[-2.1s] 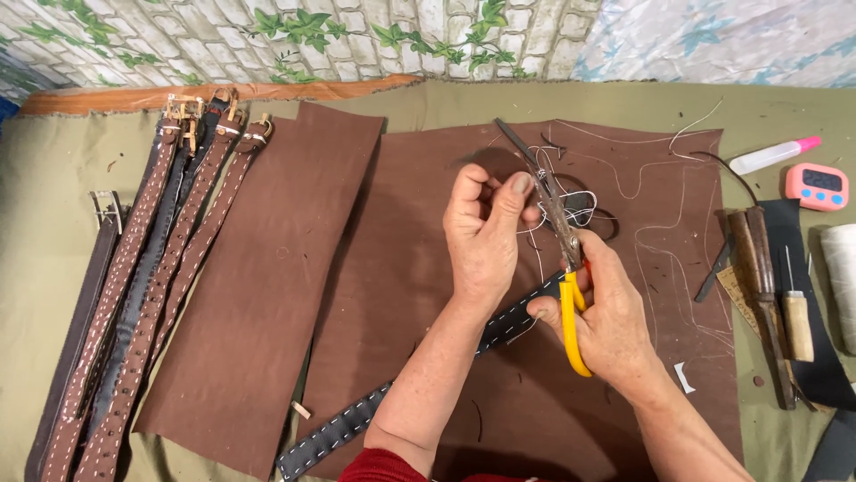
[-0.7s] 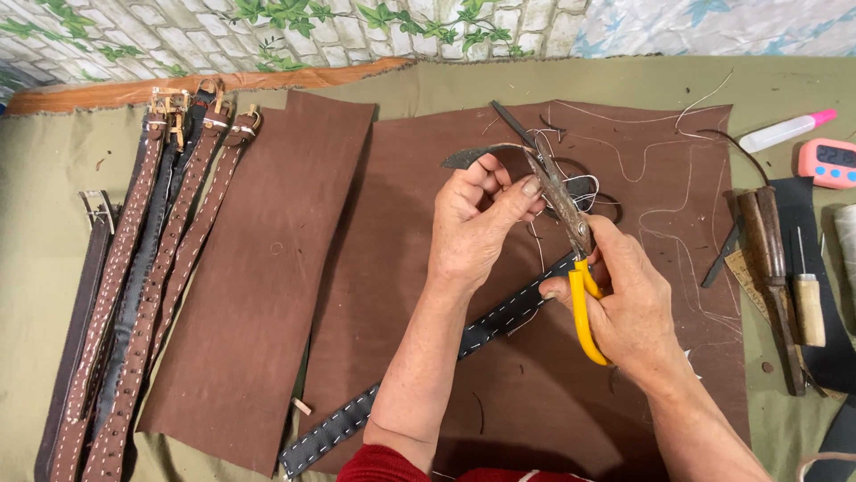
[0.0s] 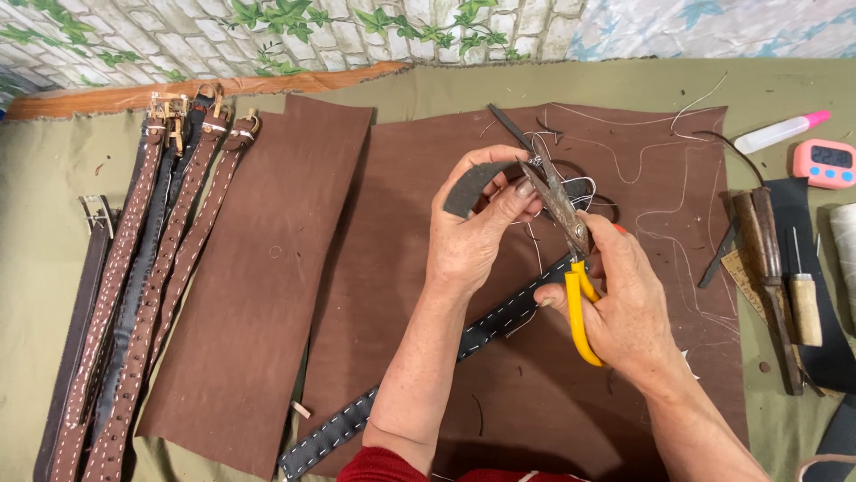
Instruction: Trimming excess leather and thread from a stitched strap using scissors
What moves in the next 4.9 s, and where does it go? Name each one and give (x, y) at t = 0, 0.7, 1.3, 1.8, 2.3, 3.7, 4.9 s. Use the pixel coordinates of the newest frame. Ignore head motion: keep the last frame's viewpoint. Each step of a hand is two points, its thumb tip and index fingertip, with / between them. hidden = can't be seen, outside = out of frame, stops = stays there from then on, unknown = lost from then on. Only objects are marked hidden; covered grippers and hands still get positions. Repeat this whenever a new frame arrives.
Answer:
short brown leather strip: (495, 170) (495, 164) (500, 165) (502, 151) (508, 153) (518, 153) (528, 159)
left hand: (529, 185)/(519, 154) (530, 183)/(517, 154) (528, 178)/(523, 167) (520, 174)/(523, 177) (528, 177)/(528, 178) (541, 179)/(539, 183) (558, 186)/(556, 189)
right hand: (531, 291)/(582, 213) (539, 280)/(578, 218) (539, 289)/(582, 223) (542, 283)/(576, 229) (541, 289)/(579, 228) (539, 287)/(582, 225) (553, 280)/(589, 224)

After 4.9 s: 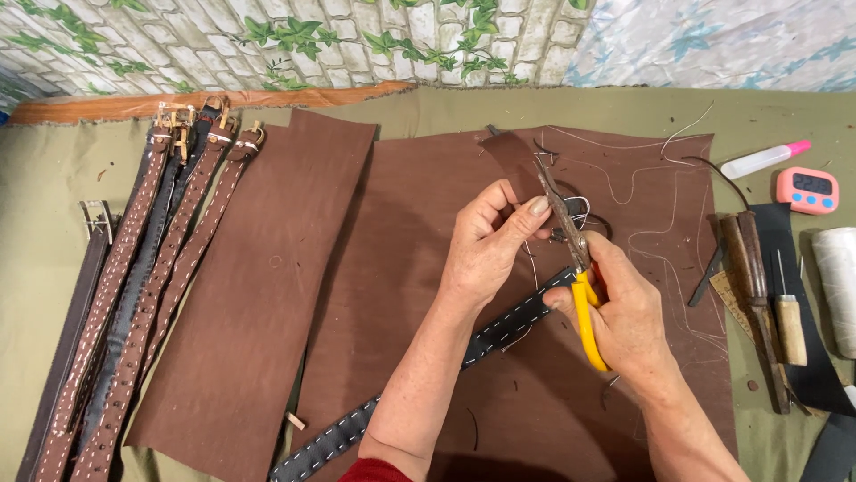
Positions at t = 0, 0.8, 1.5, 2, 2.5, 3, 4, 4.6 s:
scissors with yellow and red handles: (579, 253) (580, 262) (723, 348) (769, 347) (679, 300) (671, 304) (607, 303) (610, 310)
short brown leather strip: (522, 177) (528, 194) (596, 338) (639, 346) (581, 303) (575, 312) (517, 275) (526, 275)
left hand: (550, 203)/(547, 206) (556, 227)/(547, 234) (598, 339)/(579, 336) (620, 339)/(594, 352) (565, 297)/(539, 317) (558, 310)/(533, 329) (499, 259)/(508, 262) (506, 253)/(512, 254)
right hand: (544, 293)/(578, 240) (547, 296)/(577, 248) (641, 388)/(691, 326) (665, 380)/(707, 341) (607, 339)/(636, 301) (603, 346)/(627, 308) (554, 337)/(574, 301) (574, 352)/(593, 288)

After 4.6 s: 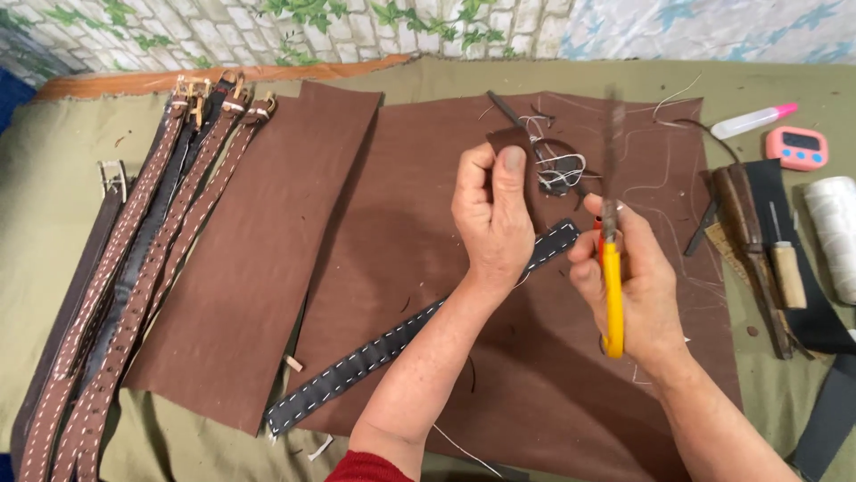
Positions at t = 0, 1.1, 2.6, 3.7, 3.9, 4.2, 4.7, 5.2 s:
scissors with yellow and red handles: (610, 221) (569, 261) (570, 259) (584, 256) (583, 257) (590, 253) (636, 236) (649, 186)
short brown leather strip: (527, 177) (526, 187) (532, 186) (553, 193) (553, 193) (562, 195) (581, 204) (578, 183)
left hand: (508, 152)/(513, 159) (509, 176)/(518, 189) (512, 174)/(528, 187) (537, 179)/(548, 197) (537, 179)/(547, 194) (553, 176)/(560, 194) (564, 179)/(567, 196) (564, 162)/(563, 187)
right hand: (575, 262)/(593, 206) (531, 321)/(572, 244) (533, 301)/(568, 245) (545, 297)/(579, 245) (547, 297)/(578, 245) (551, 295)/(583, 241) (603, 270)/(607, 221) (585, 245)/(607, 192)

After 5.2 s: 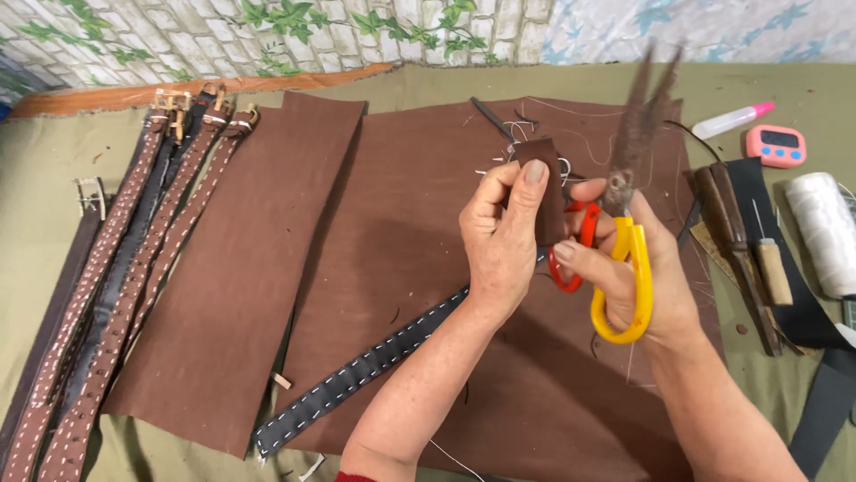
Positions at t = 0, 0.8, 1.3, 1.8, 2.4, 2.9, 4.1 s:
scissors with yellow and red handles: (621, 191) (680, 107) (623, 119) (533, 185) (535, 184) stops
short brown leather strip: (550, 191) (583, 165) (512, 102) (498, 110) (505, 117) (500, 122) (509, 126)
left hand: (535, 171)/(536, 195) (572, 185)/(570, 170) (499, 85)/(492, 81) (484, 90)/(485, 79) (498, 87)/(502, 102) (484, 94)/(489, 111) (501, 95)/(503, 116)
right hand: (562, 252)/(580, 198) (618, 161)/(635, 118) (588, 152)/(600, 117) (497, 220)/(528, 172) (497, 226)/(533, 173) (493, 221)/(535, 166) (496, 222)/(542, 158)

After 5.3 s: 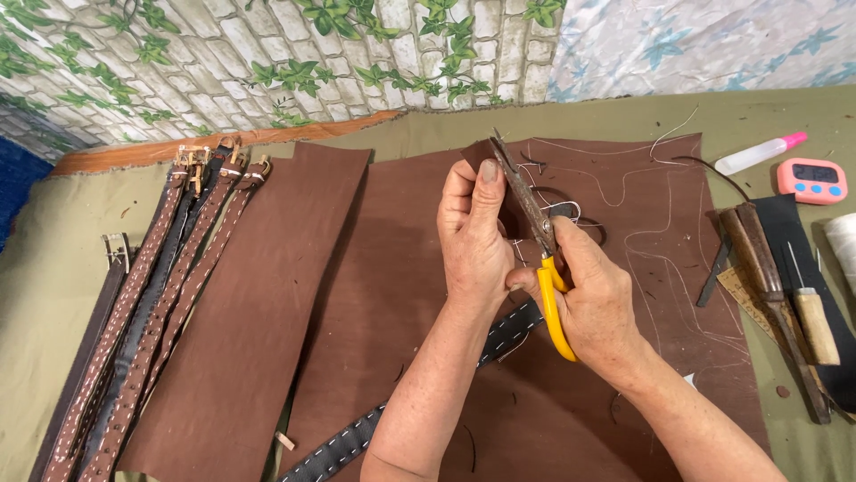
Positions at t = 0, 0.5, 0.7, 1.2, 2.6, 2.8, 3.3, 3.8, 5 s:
scissors with yellow and red handles: (544, 236) (543, 235) (539, 236) (547, 236) (555, 230) (556, 230) (561, 227) (565, 225) (784, 141)
short brown leather strip: (508, 193) (504, 193) (501, 195) (516, 199) (532, 202) (530, 202) (536, 205) (539, 206) (641, 215)
left hand: (494, 161)/(499, 178) (485, 160)/(491, 171) (478, 161)/(485, 175) (499, 163)/(506, 177) (518, 166)/(523, 177) (517, 165)/(524, 175) (527, 167)/(531, 177) (532, 168)/(537, 174) (594, 248)/(589, 236)
right hand: (510, 272)/(545, 222) (510, 267)/(543, 220) (502, 274)/(541, 225) (510, 272)/(546, 226) (506, 272)/(553, 216) (514, 262)/(553, 216) (514, 274)/(559, 218) (524, 263)/(559, 221) (699, 199)/(732, 147)

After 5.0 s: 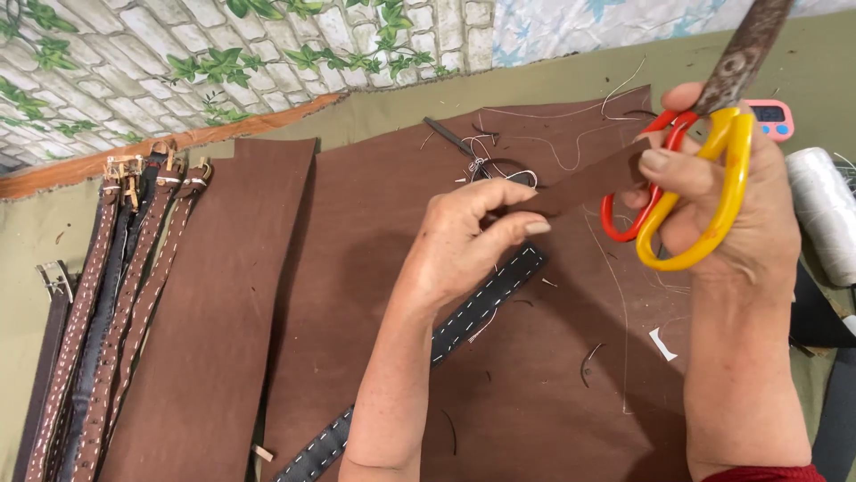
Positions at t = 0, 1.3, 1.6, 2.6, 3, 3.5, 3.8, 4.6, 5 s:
scissors with yellow and red handles: (720, 91) (652, 128) (631, 134) (510, 205) (512, 206) (512, 207) (509, 204) (517, 201) (516, 199)
short brown leather strip: (586, 185) (556, 205) (494, 145) (452, 141) (458, 146) (459, 141) stops
left hand: (543, 224)/(537, 211) (539, 214)/(544, 192) (493, 162)/(485, 150) (452, 149)/(456, 164) (457, 144)/(460, 172) (457, 145)/(464, 161) (455, 148)/(464, 159) (466, 149)/(474, 161) (466, 150)/(472, 159)
right hand: (642, 161)/(670, 102) (594, 197)/(612, 145) (568, 181)/(599, 136) (474, 272)/(509, 186) (475, 257)/(511, 191) (473, 245)/(508, 192) (473, 241)/(506, 192) (487, 231)/(511, 188) (484, 232)/(512, 189)

